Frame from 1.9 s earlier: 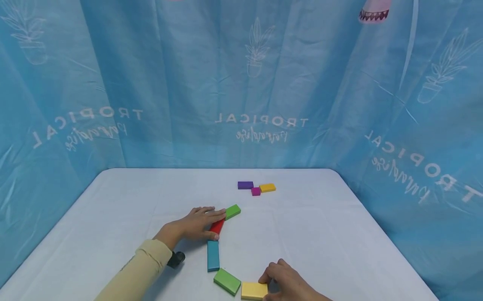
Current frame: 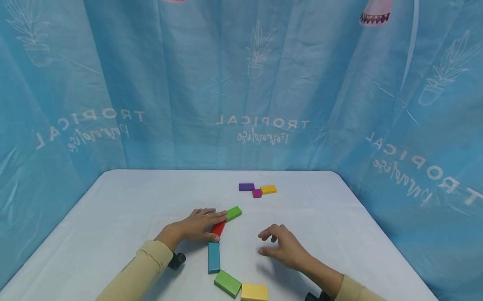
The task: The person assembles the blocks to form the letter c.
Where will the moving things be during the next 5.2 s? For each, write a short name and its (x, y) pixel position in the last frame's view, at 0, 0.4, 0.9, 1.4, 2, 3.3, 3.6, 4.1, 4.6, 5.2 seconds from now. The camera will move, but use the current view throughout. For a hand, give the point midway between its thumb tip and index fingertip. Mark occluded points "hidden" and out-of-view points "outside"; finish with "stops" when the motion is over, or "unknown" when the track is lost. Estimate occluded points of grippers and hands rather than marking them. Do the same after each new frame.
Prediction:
purple rectangular block: (247, 186) (247, 186) (247, 186) (247, 186) (246, 187) (252, 204) (251, 210) stops
right hand: (253, 242) (248, 203) (245, 184) (244, 184) (245, 187) (251, 204) (250, 209) stops

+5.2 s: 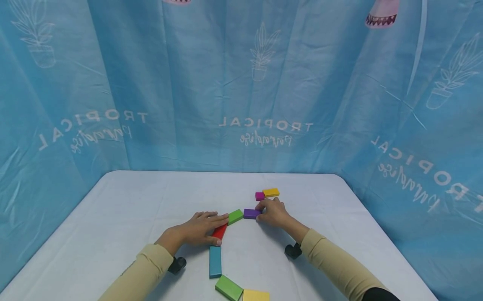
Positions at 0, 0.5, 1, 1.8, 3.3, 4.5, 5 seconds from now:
orange-yellow rectangular block: (271, 192) (271, 192) (271, 192) (271, 192) (274, 191) (283, 223) (280, 248)
right hand: (251, 214) (251, 213) (259, 196) (268, 189) (272, 190) (281, 223) (279, 246)

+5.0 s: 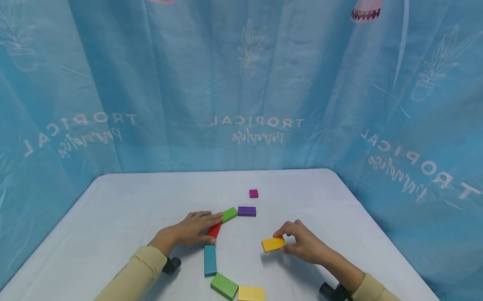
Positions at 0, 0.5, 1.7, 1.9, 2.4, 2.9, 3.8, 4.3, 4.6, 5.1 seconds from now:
orange-yellow rectangular block: (273, 244) (276, 272) (277, 287) stops
right hand: (272, 242) (274, 270) (276, 286) (276, 285) (274, 286) (273, 286) (265, 237) (253, 200) (251, 192) (248, 191)

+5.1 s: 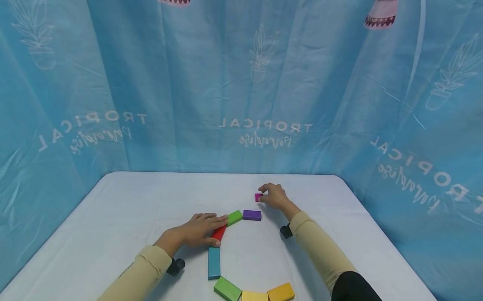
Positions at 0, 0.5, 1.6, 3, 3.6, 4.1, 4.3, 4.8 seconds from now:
small magenta square block: (259, 197) (259, 197) (264, 195) (290, 251) (298, 278) (298, 284) stops
right hand: (254, 194) (253, 196) (258, 195) (283, 251) (289, 276) (289, 283) stops

